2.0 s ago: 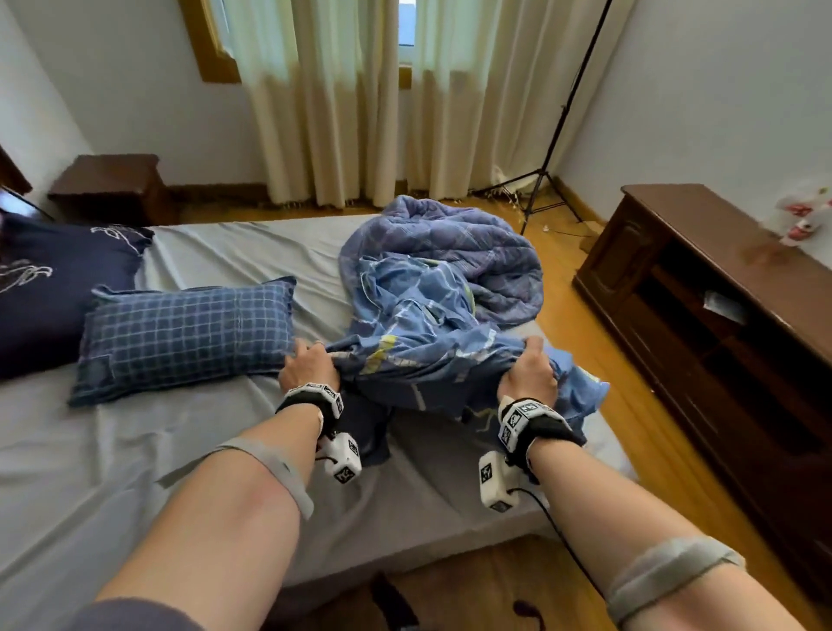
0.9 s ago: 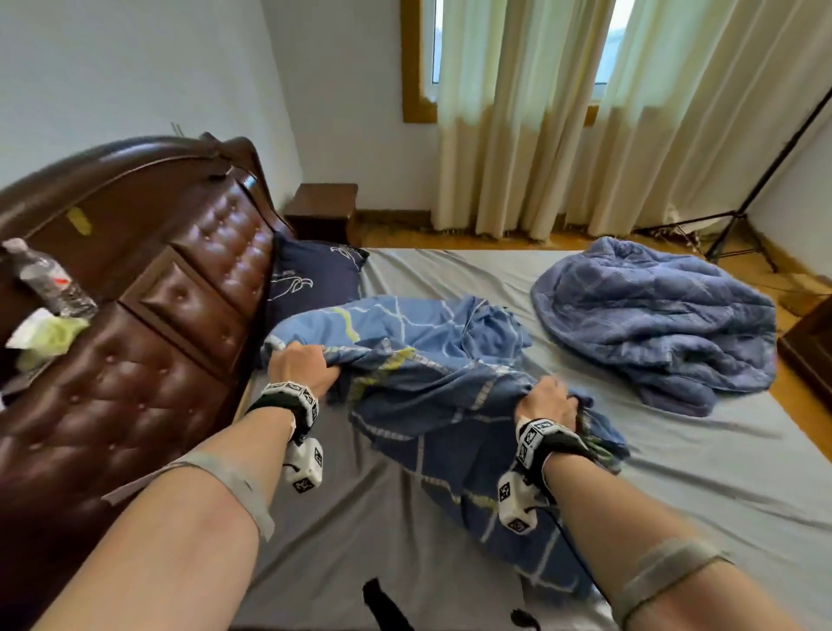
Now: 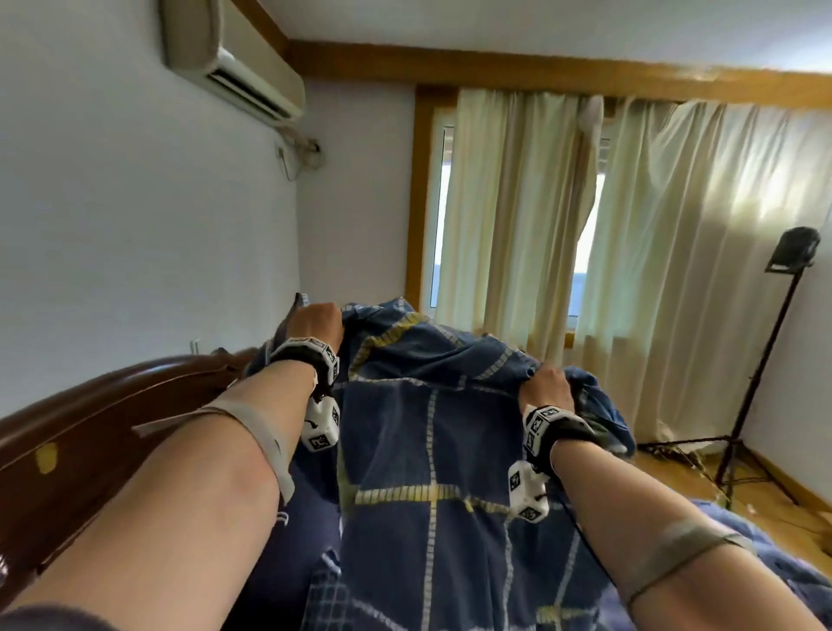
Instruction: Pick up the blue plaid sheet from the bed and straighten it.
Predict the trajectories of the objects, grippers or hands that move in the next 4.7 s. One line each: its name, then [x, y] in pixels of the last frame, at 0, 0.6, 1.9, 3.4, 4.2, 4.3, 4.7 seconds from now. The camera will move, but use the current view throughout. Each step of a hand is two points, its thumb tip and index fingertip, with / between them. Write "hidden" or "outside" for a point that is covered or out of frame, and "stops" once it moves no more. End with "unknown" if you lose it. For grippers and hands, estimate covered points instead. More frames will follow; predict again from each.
blue plaid sheet: [449, 475] [391, 340] outside outside outside outside outside
left hand: [330, 318]/[327, 323] [316, 202]/[317, 207] outside outside outside outside outside
right hand: [536, 382]/[534, 379] [524, 225]/[525, 212] outside outside outside outside outside

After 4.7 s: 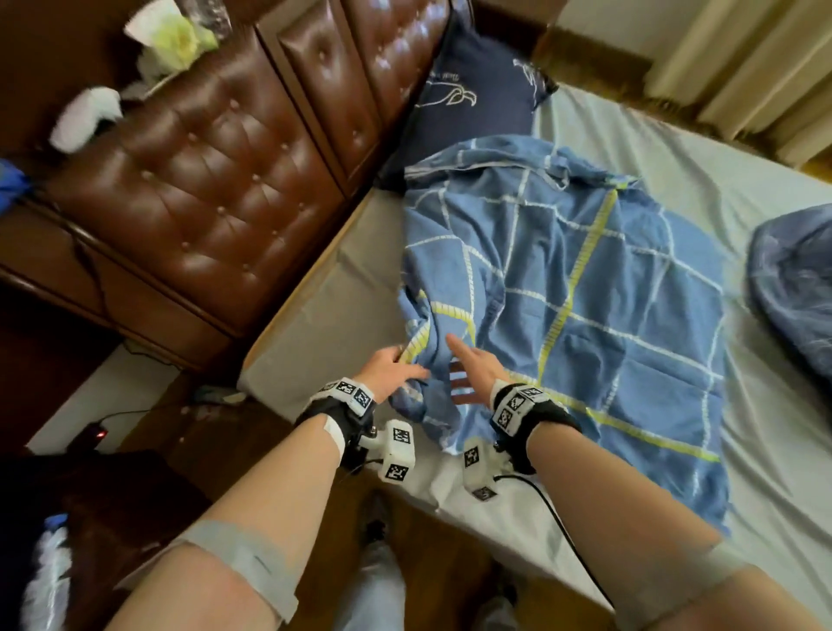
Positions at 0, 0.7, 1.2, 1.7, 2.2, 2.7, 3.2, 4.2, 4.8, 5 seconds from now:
blue plaid sheet: [566, 312] [607, 298] [587, 277] [688, 312] [664, 336] [668, 303] [620, 259] [744, 270] [664, 214] [652, 213]
blue checked pillow: hidden hidden hidden [465, 257] [465, 257] [465, 257] [465, 257] [465, 257] [465, 257] [537, 236]
left hand: [429, 376]/[424, 369] [499, 278]/[504, 319] [512, 246]/[503, 259] [797, 302]/[783, 284] [700, 375]/[693, 379] [621, 237]/[548, 236] [595, 218]/[559, 217] [757, 165]/[768, 144] [550, 186]/[509, 167] [551, 195]/[526, 195]
right hand: [445, 337]/[443, 358] [566, 364]/[542, 355] [583, 361]/[570, 356] [728, 446]/[713, 447] [722, 453]/[726, 453] [668, 320]/[697, 284] [615, 266]/[629, 239] [825, 235]/[823, 244] [588, 182]/[604, 157] [585, 205]/[598, 181]

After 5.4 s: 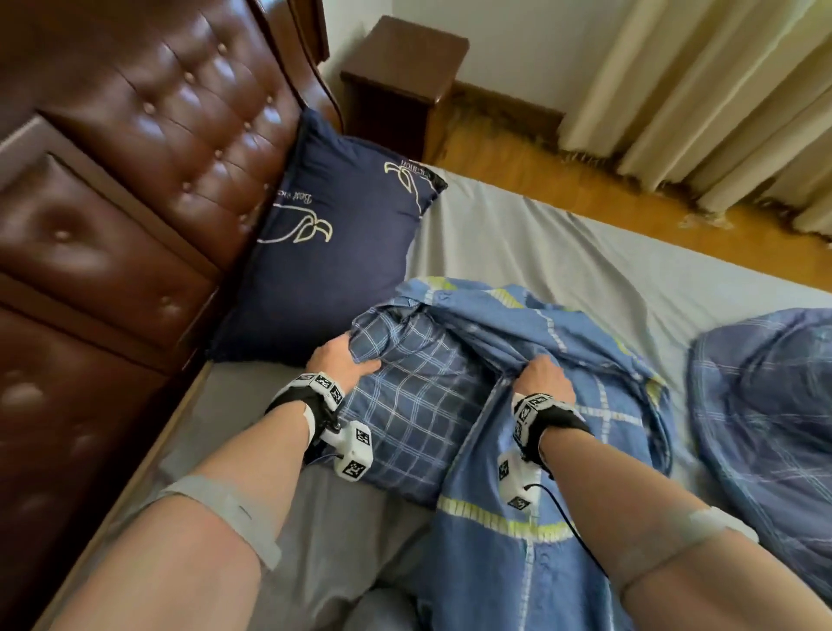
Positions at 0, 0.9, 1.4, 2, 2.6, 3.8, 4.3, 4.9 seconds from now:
blue plaid sheet: [546, 449] [530, 448] [532, 436] [525, 474] [531, 493] [531, 493] [537, 553] outside
blue checked pillow: [413, 403] [288, 398] stops
left hand: [380, 360]/[360, 343] [511, 381]/[457, 376] [513, 402]/[501, 397] [507, 430]/[459, 392] [587, 472]/[585, 443] outside outside outside
right hand: [536, 378]/[537, 372] [594, 410]/[639, 401] [575, 441]/[610, 420] [566, 487]/[587, 450] [631, 532]/[660, 488] outside outside outside

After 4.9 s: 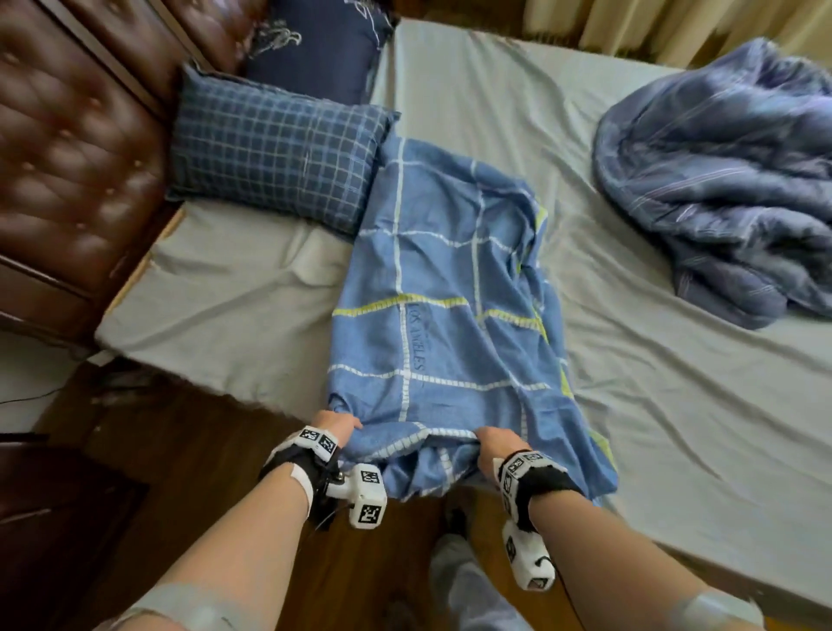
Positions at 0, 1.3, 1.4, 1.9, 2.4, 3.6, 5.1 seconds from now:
blue plaid sheet: [455, 319] [451, 263] [451, 263] [453, 277] [457, 272] [349, 241] [454, 278]
left hand: [358, 428]/[345, 430] [409, 222]/[396, 193] [415, 257]/[412, 234] [429, 304]/[416, 261] [434, 274]/[425, 259] [309, 264]/[306, 276] [387, 292]/[372, 317]
right hand: [481, 450]/[476, 447] [466, 261]/[482, 227] [458, 280]/[469, 248] [495, 328]/[543, 301] [496, 304]/[518, 311] [311, 285]/[345, 262] [444, 349]/[487, 326]

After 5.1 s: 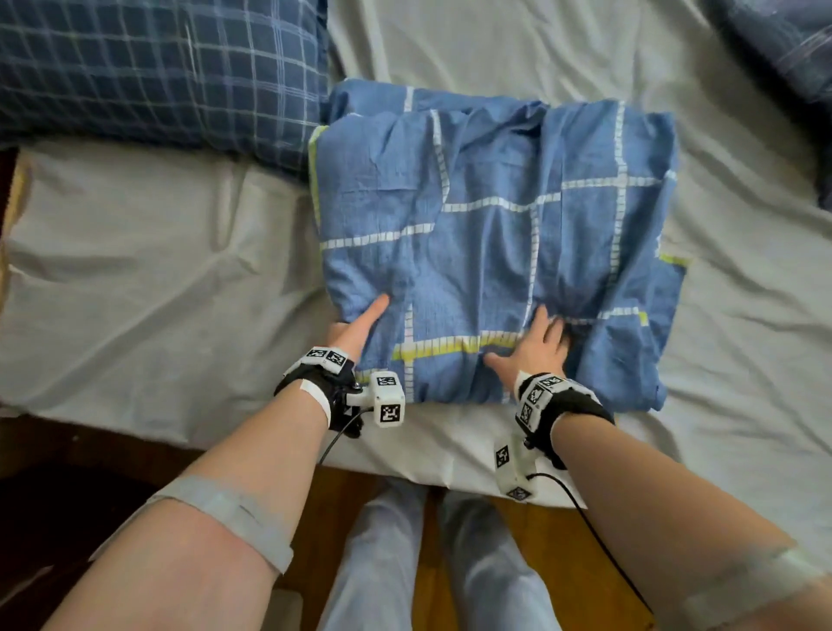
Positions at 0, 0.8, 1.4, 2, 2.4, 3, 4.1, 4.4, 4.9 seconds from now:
blue plaid sheet: [494, 247] [500, 258] [575, 166] [528, 361] [492, 368] [489, 365] [312, 509] [295, 549] [326, 517]
left hand: [391, 292]/[372, 322] [396, 347]/[356, 343] [521, 328]/[505, 345] [547, 342]/[532, 249] [467, 388]/[447, 322] [497, 404]/[444, 348] [249, 618]/[296, 592] outside [287, 630]/[310, 599]
right hand: [487, 357]/[546, 311] [531, 309]/[510, 336] [588, 362]/[590, 350] [539, 496]/[537, 484] [573, 442]/[608, 475] [587, 399]/[666, 438] [338, 562]/[317, 487] outside/[218, 533] [296, 541]/[266, 456]

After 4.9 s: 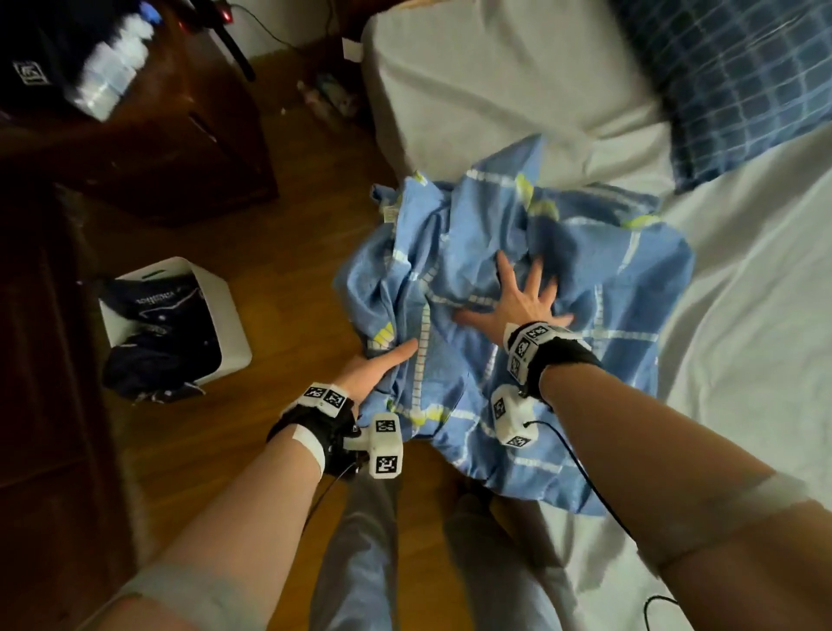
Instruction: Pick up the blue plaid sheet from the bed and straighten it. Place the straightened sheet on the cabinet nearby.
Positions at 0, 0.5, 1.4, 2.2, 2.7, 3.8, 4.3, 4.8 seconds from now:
blue plaid sheet: [507, 325] [506, 316] [630, 355] [606, 361] [596, 356] [671, 361] outside hidden
left hand: [420, 342]/[402, 352] [436, 335]/[435, 344] [669, 388]/[627, 383] [615, 364]/[674, 314] [601, 367]/[641, 322] [662, 427]/[614, 395] outside unknown
right hand: [454, 315]/[501, 254] [479, 333]/[501, 281] [678, 449]/[690, 425] [577, 457]/[627, 409] [531, 412]/[600, 403] [606, 491]/[638, 438] outside unknown

